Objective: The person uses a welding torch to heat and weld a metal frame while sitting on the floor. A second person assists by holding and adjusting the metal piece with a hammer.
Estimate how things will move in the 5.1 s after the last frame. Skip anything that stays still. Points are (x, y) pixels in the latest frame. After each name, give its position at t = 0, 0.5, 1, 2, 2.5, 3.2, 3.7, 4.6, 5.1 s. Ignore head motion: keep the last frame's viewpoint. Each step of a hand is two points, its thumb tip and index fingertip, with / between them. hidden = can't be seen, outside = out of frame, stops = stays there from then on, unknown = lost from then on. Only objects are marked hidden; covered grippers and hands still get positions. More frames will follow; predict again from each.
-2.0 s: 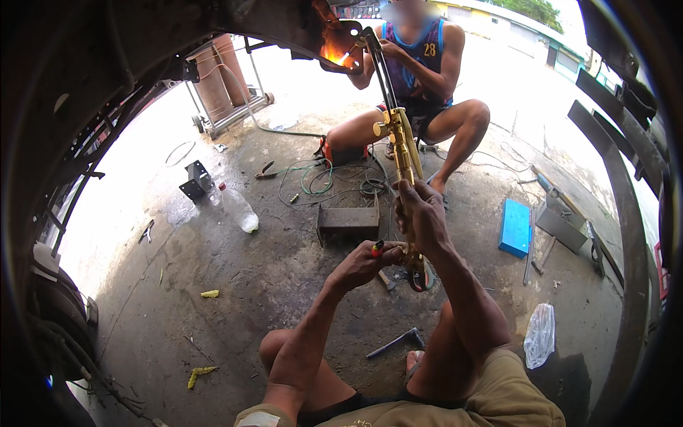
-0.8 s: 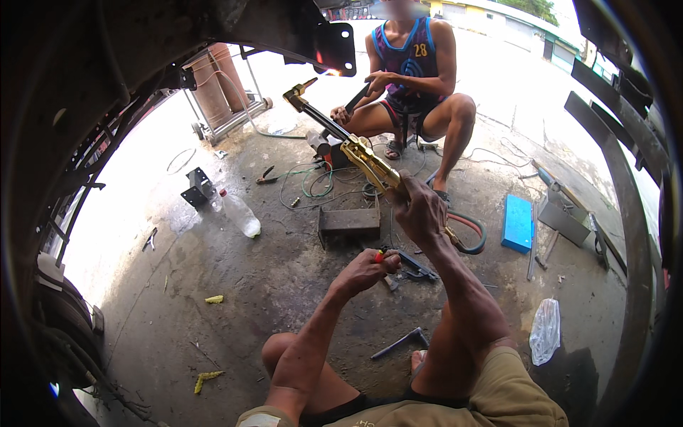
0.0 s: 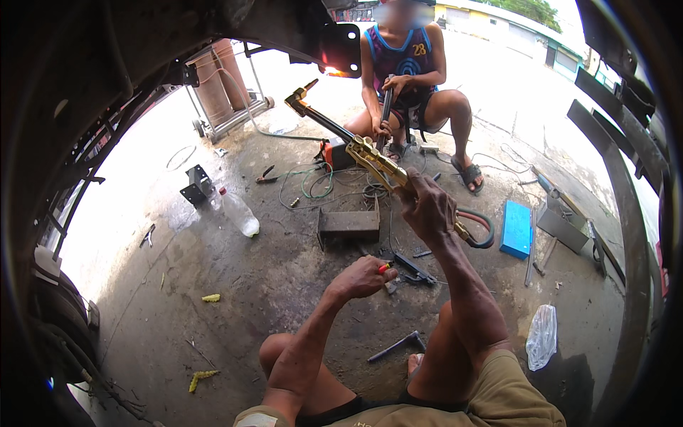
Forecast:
brass gas cutting torch: (374, 161) (380, 160) (378, 159) (379, 158) (378, 158) (382, 160) (369, 164) (361, 151) (358, 169)
small red lighter: (384, 268) (387, 271) (385, 272) (387, 271) (388, 272) (388, 271) (398, 271) (401, 264) (384, 271)
right hand: (400, 191)/(408, 170) (405, 189)/(414, 169) (404, 188)/(413, 171) (405, 189)/(414, 171) (404, 187)/(413, 170) (406, 189)/(415, 170) (393, 189)/(401, 170) (387, 181)/(392, 163) (382, 197)/(387, 179)

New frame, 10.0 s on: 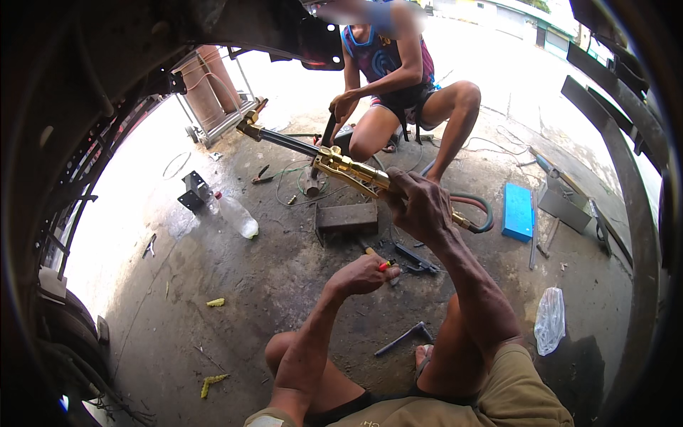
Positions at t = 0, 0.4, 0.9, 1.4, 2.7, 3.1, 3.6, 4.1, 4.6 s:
brass gas cutting torch: (350, 170) (358, 169) (375, 152) (372, 147) stops
right hand: (385, 194)/(390, 176) (390, 193)/(394, 173) (401, 178)/(409, 158) (400, 171)/(405, 151) stops

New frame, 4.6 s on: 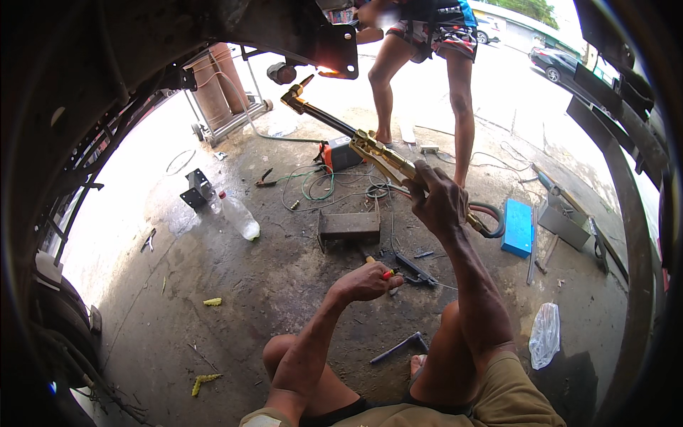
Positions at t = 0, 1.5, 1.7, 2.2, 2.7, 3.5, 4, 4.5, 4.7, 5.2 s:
brass gas cutting torch: (383, 156) (385, 156) (385, 156) (385, 157) (383, 159) (416, 149) (400, 134) (379, 139) (374, 140) (370, 137)
small red lighter: (388, 275) (387, 274) (387, 275) (386, 276) (385, 276) (391, 274) (378, 277) (368, 278) stops
left hand: (403, 281)/(379, 288) (401, 282)/(386, 287) (400, 282)/(386, 287) (400, 283)/(386, 288) (400, 284)/(386, 288) (408, 280)/(382, 290) (396, 285)/(372, 291) (387, 288)/(363, 290) (385, 287)/(359, 291) (384, 289)/(354, 293)
right hand: (408, 182)/(416, 165) (412, 184)/(419, 165) (411, 184)/(419, 165) (412, 184)/(419, 166) (411, 184)/(417, 169) (436, 189)/(438, 179) (400, 164)/(390, 172) (380, 168)/(372, 179) (376, 168)/(371, 181) (372, 167)/(363, 178)

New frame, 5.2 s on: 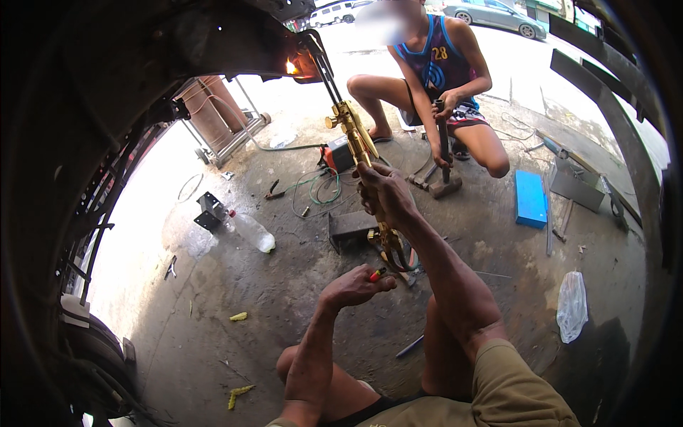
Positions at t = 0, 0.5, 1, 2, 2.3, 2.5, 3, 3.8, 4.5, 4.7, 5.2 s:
left hand: (395, 282)/(367, 290) (393, 283)/(368, 290) (393, 281)/(371, 289) (397, 281)/(374, 289) (397, 280)/(376, 289) (397, 281)/(379, 287) (405, 278)/(388, 287) (403, 280)/(395, 281) (403, 279)/(386, 283) stops

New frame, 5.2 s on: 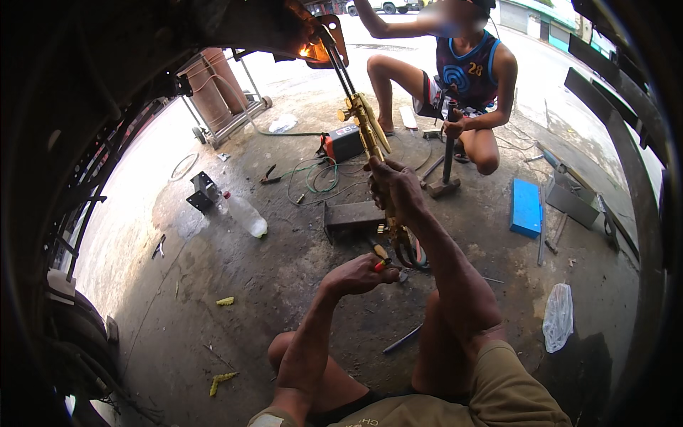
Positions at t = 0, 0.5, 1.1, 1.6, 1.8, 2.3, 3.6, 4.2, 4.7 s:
brass gas cutting torch: (366, 129) (364, 128) (367, 121) (369, 120) (376, 120) (395, 117) (406, 133) (404, 131) (404, 142)
small red lighter: (381, 266) (374, 270) (379, 268) (384, 267) (392, 264) (405, 253) (385, 231) (390, 224) (398, 225)
left hand: (402, 275)/(385, 279) (395, 277)/(374, 281) (400, 277)/(393, 277) (400, 273)/(381, 282) (404, 272)/(388, 281) (414, 266)/(396, 274) (404, 228)/(400, 219) (407, 218)/(404, 205) (415, 220)/(411, 206)
right hand: (373, 158)/(366, 169) (368, 157)/(364, 169) (371, 151)/(365, 163) (372, 148)/(367, 159) (380, 149)/(376, 159) (403, 150)/(395, 157) (415, 167)/(415, 174) (410, 164)/(408, 173) (418, 179)/(421, 170)

